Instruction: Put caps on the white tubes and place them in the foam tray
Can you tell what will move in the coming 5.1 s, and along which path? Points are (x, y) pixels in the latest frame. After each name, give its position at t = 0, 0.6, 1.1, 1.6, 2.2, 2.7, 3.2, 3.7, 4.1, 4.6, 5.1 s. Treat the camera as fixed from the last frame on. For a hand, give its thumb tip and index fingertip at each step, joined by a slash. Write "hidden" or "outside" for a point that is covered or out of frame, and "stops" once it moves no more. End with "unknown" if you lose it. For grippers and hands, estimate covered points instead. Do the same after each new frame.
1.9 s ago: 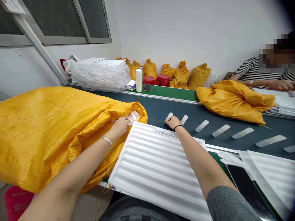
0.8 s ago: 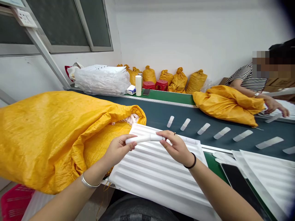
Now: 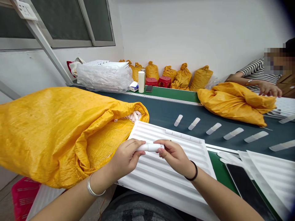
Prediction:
white tube: (144, 147) (167, 114) (174, 116) stops
white tube cap: (159, 147) (165, 118) (172, 121) stops
white tube: hidden hidden hidden hidden (147, 155) (146, 163) (149, 154) (143, 152) (140, 152) (141, 155) (146, 156)
white tube cap: (169, 132) (169, 132) (169, 131) (169, 133) (163, 150) (163, 151) (158, 151) (158, 149) (155, 149) (154, 152) (154, 154)
left hand: (142, 152)/(148, 143) (121, 122)/(120, 118) (120, 116)/(119, 113) unknown
right hand: (158, 149)/(153, 144) (164, 119)/(166, 119) (175, 129)/(172, 131) (171, 135)/(170, 131) (165, 152)/(162, 146) (164, 152)/(159, 144) (161, 146)/(156, 148) (160, 151)/(155, 144) (158, 149)/(154, 147) (156, 148)/(154, 150) (156, 146)/(157, 154)

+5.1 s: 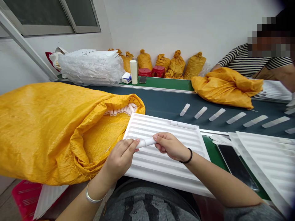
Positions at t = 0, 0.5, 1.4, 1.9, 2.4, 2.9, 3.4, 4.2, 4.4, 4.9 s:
white tube: (141, 143) (143, 141) (179, 101) (190, 103) stops
white tube cap: (151, 141) (155, 137) (177, 106) (186, 109) stops
white tube: hidden hidden (136, 105) (141, 106) (161, 133) (159, 143) (160, 127) (180, 105) stops
white tube cap: (174, 123) (174, 123) (174, 123) (174, 123) (169, 132) (163, 138) (168, 127) (177, 110) stops
white tube: hidden hidden hidden hidden hidden hidden hidden (113, 115) (112, 128) (141, 134)
white tube cap: (182, 125) (182, 125) (182, 125) (182, 125) (182, 125) (182, 125) (182, 125) (182, 124) (182, 125) (161, 137)
left hand: (134, 149)/(141, 140) (135, 148)/(141, 139) (129, 110)/(132, 109) (137, 113)/(137, 109) (149, 138)/(145, 131) (146, 146)/(152, 135) (137, 135)/(136, 122) (114, 120)/(114, 116) (110, 131)/(112, 128) (140, 139)/(133, 129)
right hand: (153, 135)/(154, 142) (156, 133)/(149, 135) (171, 110)/(173, 110) (177, 125)/(175, 123) (173, 135)/(165, 128) (165, 139)/(160, 135) (158, 130)/(157, 127) (186, 125)/(183, 124) (185, 127)/(183, 124) (161, 140)/(157, 134)

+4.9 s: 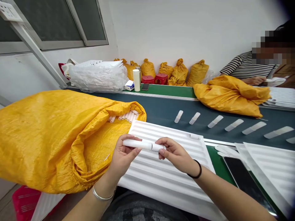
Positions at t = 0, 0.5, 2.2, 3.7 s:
white tube: (137, 144) (145, 149) (184, 115) (184, 115)
white tube cap: (158, 148) (160, 147) (179, 119) (179, 119)
white tube: hidden hidden (113, 131) (144, 161)
white tube cap: (194, 136) (194, 136) (193, 137) (153, 161)
left hand: (138, 149)/(132, 138) (141, 156)/(145, 145) (112, 132)/(110, 133) (143, 161)/(147, 152)
right hand: (160, 150)/(156, 144) (163, 149)/(157, 142) (196, 138)/(194, 134) (152, 163)/(149, 156)

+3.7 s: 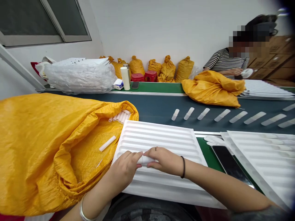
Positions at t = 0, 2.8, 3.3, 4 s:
white tube: (140, 160) (188, 117) stops
left hand: (138, 163)/(141, 152) outside outside outside

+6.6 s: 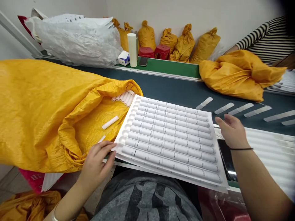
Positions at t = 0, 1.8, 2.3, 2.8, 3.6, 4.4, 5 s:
white tray filled with caps: (168, 138) (174, 136) stops
white tube: (110, 122) hidden hidden hidden hidden (220, 192) hidden
white tube cap: hidden outside hidden hidden (231, 155) (264, 194) outside

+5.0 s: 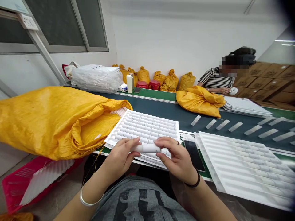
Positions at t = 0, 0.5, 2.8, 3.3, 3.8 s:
white tube: (140, 148) (140, 130) hidden (147, 137) (147, 136)
white tube cap: (155, 148) (158, 132) hidden hidden hidden
white tube cap: hidden hidden hidden (175, 156) (171, 142)
left hand: (137, 154)/(141, 138) (137, 135)/(143, 126) unknown
right hand: (159, 154)/(156, 144) (160, 138)/(160, 130) unknown

